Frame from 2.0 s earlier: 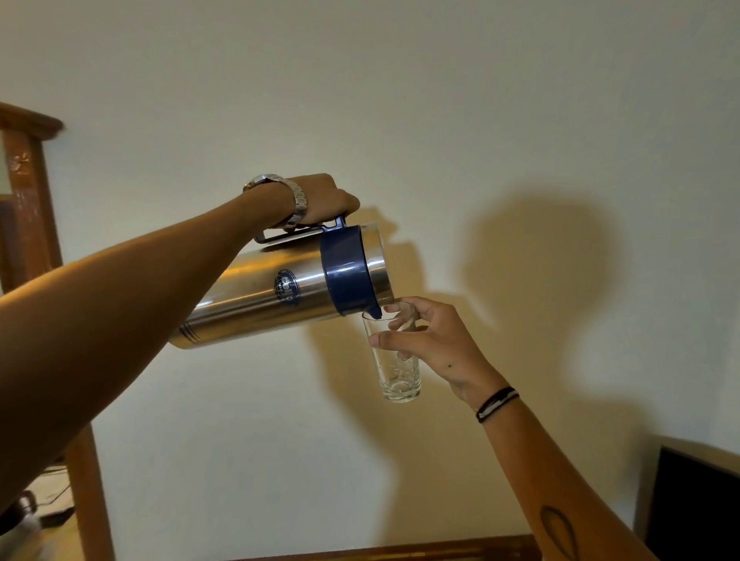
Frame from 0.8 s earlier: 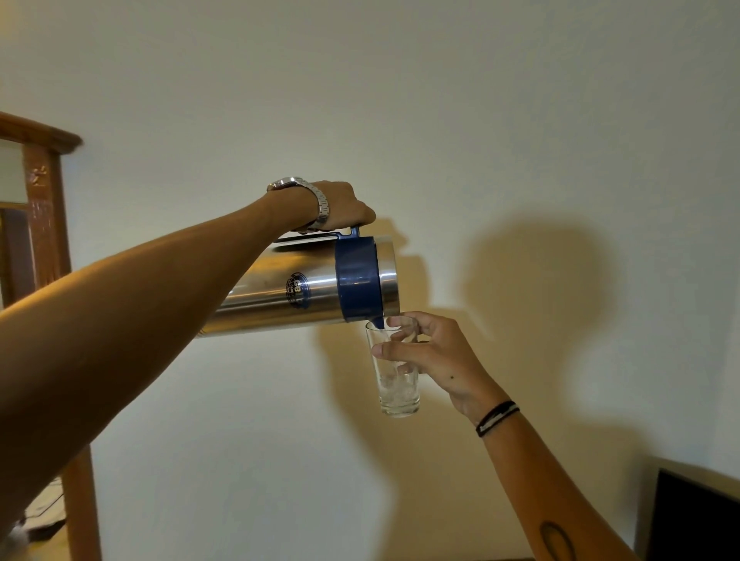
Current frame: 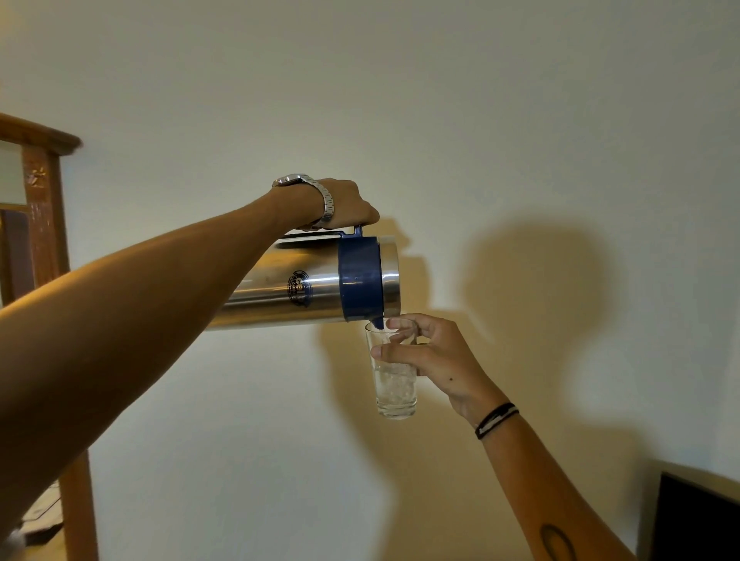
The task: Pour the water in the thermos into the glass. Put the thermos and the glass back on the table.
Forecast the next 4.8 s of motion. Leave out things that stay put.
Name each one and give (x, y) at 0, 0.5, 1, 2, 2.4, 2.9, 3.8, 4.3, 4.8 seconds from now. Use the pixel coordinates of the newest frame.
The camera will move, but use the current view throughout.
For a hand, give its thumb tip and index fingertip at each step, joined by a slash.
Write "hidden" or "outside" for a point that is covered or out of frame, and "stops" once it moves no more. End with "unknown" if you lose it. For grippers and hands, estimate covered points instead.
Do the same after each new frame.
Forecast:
steel thermos with blue collar: (298, 285) (301, 284) (304, 287) (299, 349) (305, 422) (302, 442) outside outside outside
clear drinking glass: (393, 370) (389, 373) (390, 372) (392, 370) (396, 392) (405, 411) outside outside outside
left hand: (365, 216)/(341, 212) (370, 221)/(344, 220) (371, 220)/(345, 221) (302, 266)/(293, 279) (264, 357)/(261, 371) (254, 387)/(255, 401) outside outside outside
right hand: (376, 351)/(383, 323) (373, 353)/(382, 327) (373, 355)/(382, 330) (378, 354)/(390, 331) (382, 379)/(395, 355) (391, 402)/(403, 375) outside outside outside

